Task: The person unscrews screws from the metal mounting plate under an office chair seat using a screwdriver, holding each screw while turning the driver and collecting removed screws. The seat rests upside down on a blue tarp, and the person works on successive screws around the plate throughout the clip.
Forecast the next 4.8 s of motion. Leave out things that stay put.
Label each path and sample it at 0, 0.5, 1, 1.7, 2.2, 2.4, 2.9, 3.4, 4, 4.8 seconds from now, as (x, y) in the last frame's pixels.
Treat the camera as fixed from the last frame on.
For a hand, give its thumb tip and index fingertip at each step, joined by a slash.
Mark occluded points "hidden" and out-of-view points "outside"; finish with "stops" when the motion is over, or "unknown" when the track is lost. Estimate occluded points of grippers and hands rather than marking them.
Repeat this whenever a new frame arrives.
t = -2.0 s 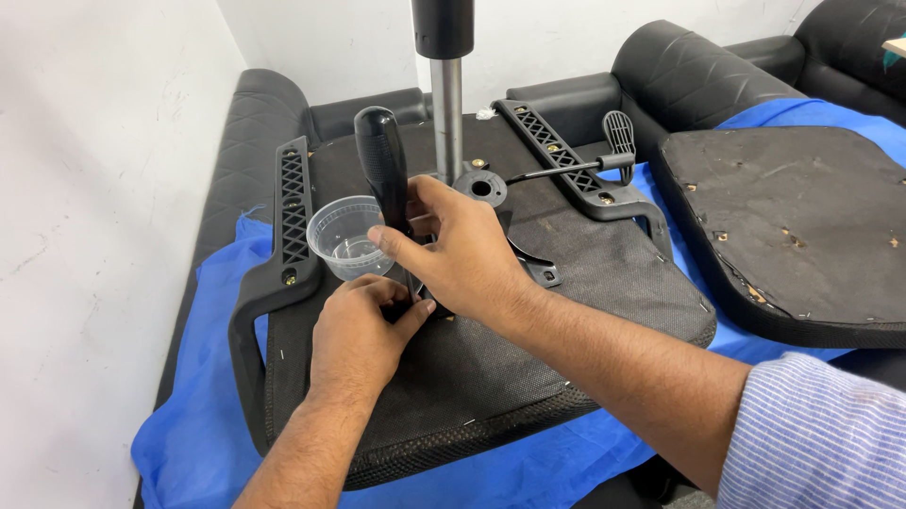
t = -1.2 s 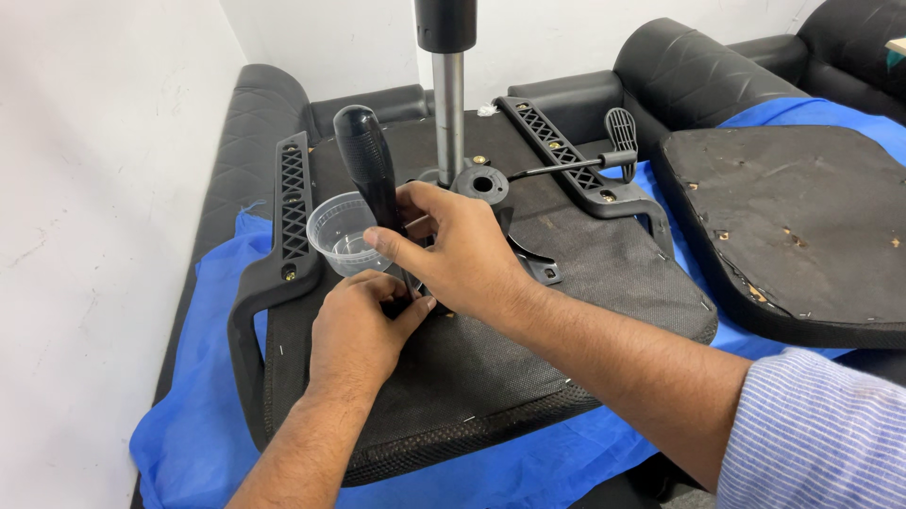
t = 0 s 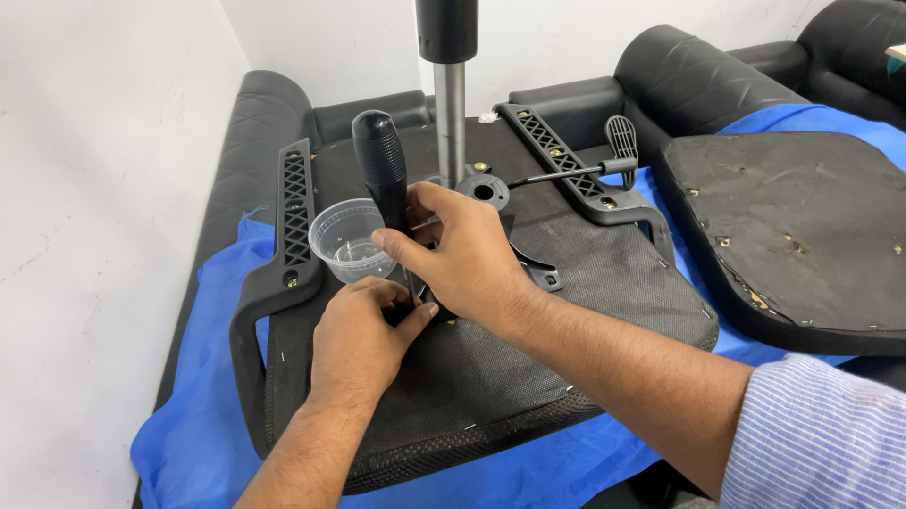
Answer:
right hand: (378, 239)/(396, 213) (394, 238)/(396, 207) (388, 238)/(397, 197) (388, 240)/(396, 211) (380, 235)/(396, 199) (385, 236)/(396, 190) (380, 231)/(397, 187) (370, 230)/(394, 197) (370, 218)/(395, 188) (360, 191)/(394, 130)

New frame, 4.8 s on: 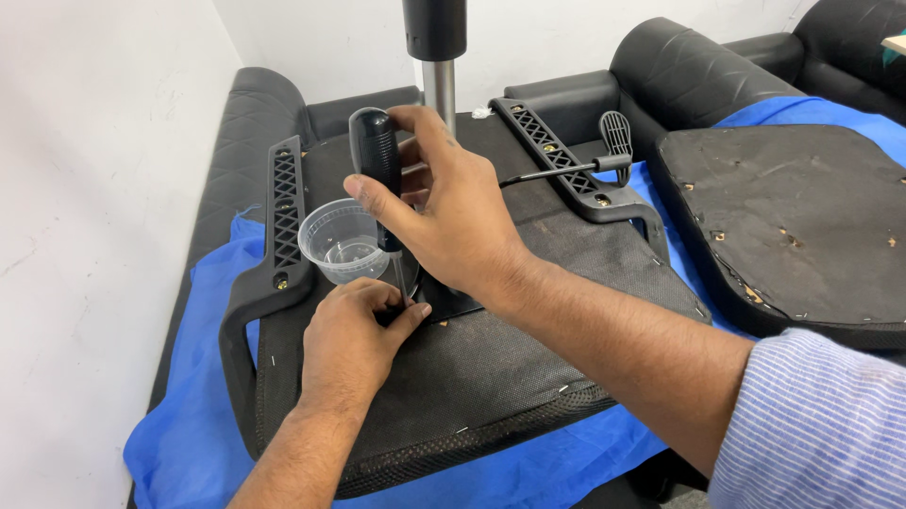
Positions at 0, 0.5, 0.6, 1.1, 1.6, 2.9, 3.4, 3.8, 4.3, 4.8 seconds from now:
black-handled screwdriver: (385, 191) (402, 185) (403, 183) (408, 183) (407, 193) stops
right hand: (355, 185)/(390, 124) (376, 174)/(402, 90) (386, 178)/(406, 95) (379, 165)/(415, 83) (373, 199)/(406, 101) (379, 198)/(403, 103) (390, 202)/(411, 110) (382, 202)/(404, 101) (394, 199)/(411, 101) (391, 193)/(411, 102)

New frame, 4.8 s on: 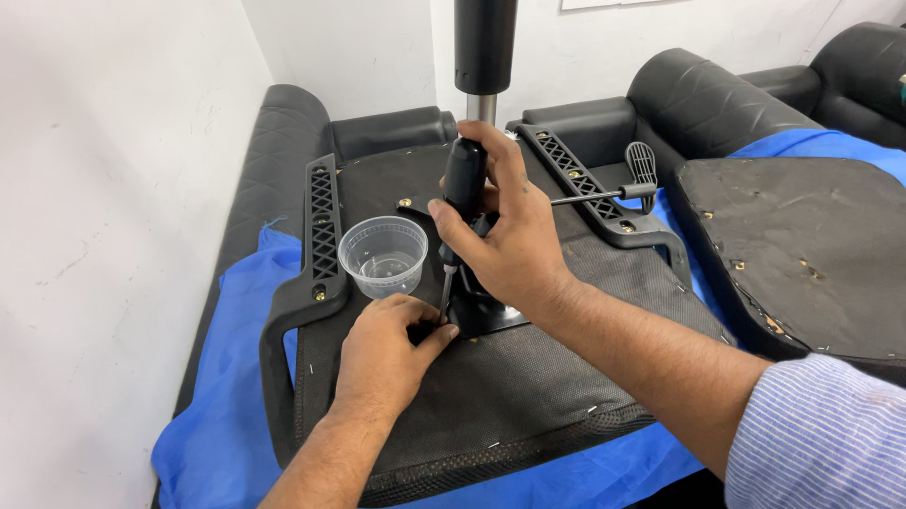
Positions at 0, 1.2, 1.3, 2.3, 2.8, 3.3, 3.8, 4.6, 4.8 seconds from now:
black-handled screwdriver: (459, 209) (444, 211) (441, 214) (456, 209) (443, 209) (444, 211) (442, 213) (451, 210) (448, 217)
right hand: (439, 207)/(467, 124) (425, 214)/(450, 135) (421, 218)/(446, 134) (440, 210)/(454, 126) (419, 211)/(444, 123) (429, 213)/(458, 126) (417, 209)/(443, 133) (434, 209)/(447, 125) (424, 223)/(444, 132)

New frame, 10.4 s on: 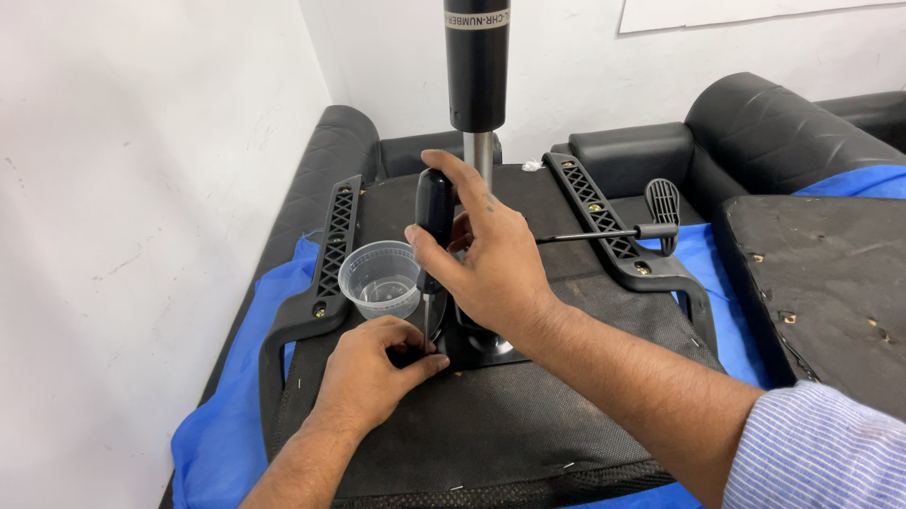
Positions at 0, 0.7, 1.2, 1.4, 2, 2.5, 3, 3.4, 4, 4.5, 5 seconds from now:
right hand: (414, 239)/(433, 160) (434, 234)/(446, 158) (426, 233)/(438, 153) (407, 231)/(430, 163) (413, 233)/(436, 164) (407, 240)/(431, 165) (412, 239)/(431, 164) (413, 242)/(419, 163) (423, 237)/(436, 154) (414, 233)/(424, 148) (414, 238)/(420, 151)

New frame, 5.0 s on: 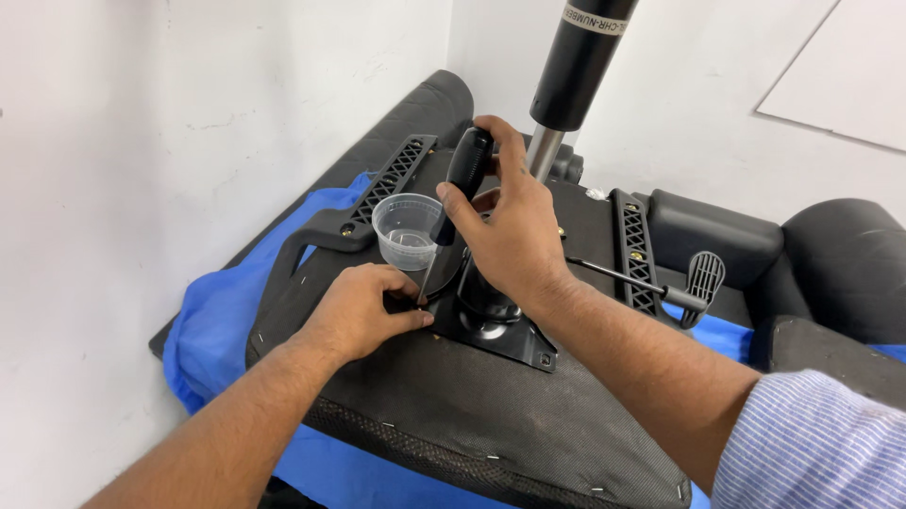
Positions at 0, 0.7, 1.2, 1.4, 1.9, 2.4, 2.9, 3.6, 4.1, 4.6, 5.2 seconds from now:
right hand: (445, 191)/(483, 119) (450, 188)/(490, 119) (440, 189)/(480, 119) (448, 189)/(482, 120) (447, 182)/(477, 124) (452, 184)/(482, 121) (442, 179)/(476, 125) (443, 185)/(479, 131) (439, 185)/(463, 138) (439, 177)/(451, 140) (434, 178)/(456, 144)

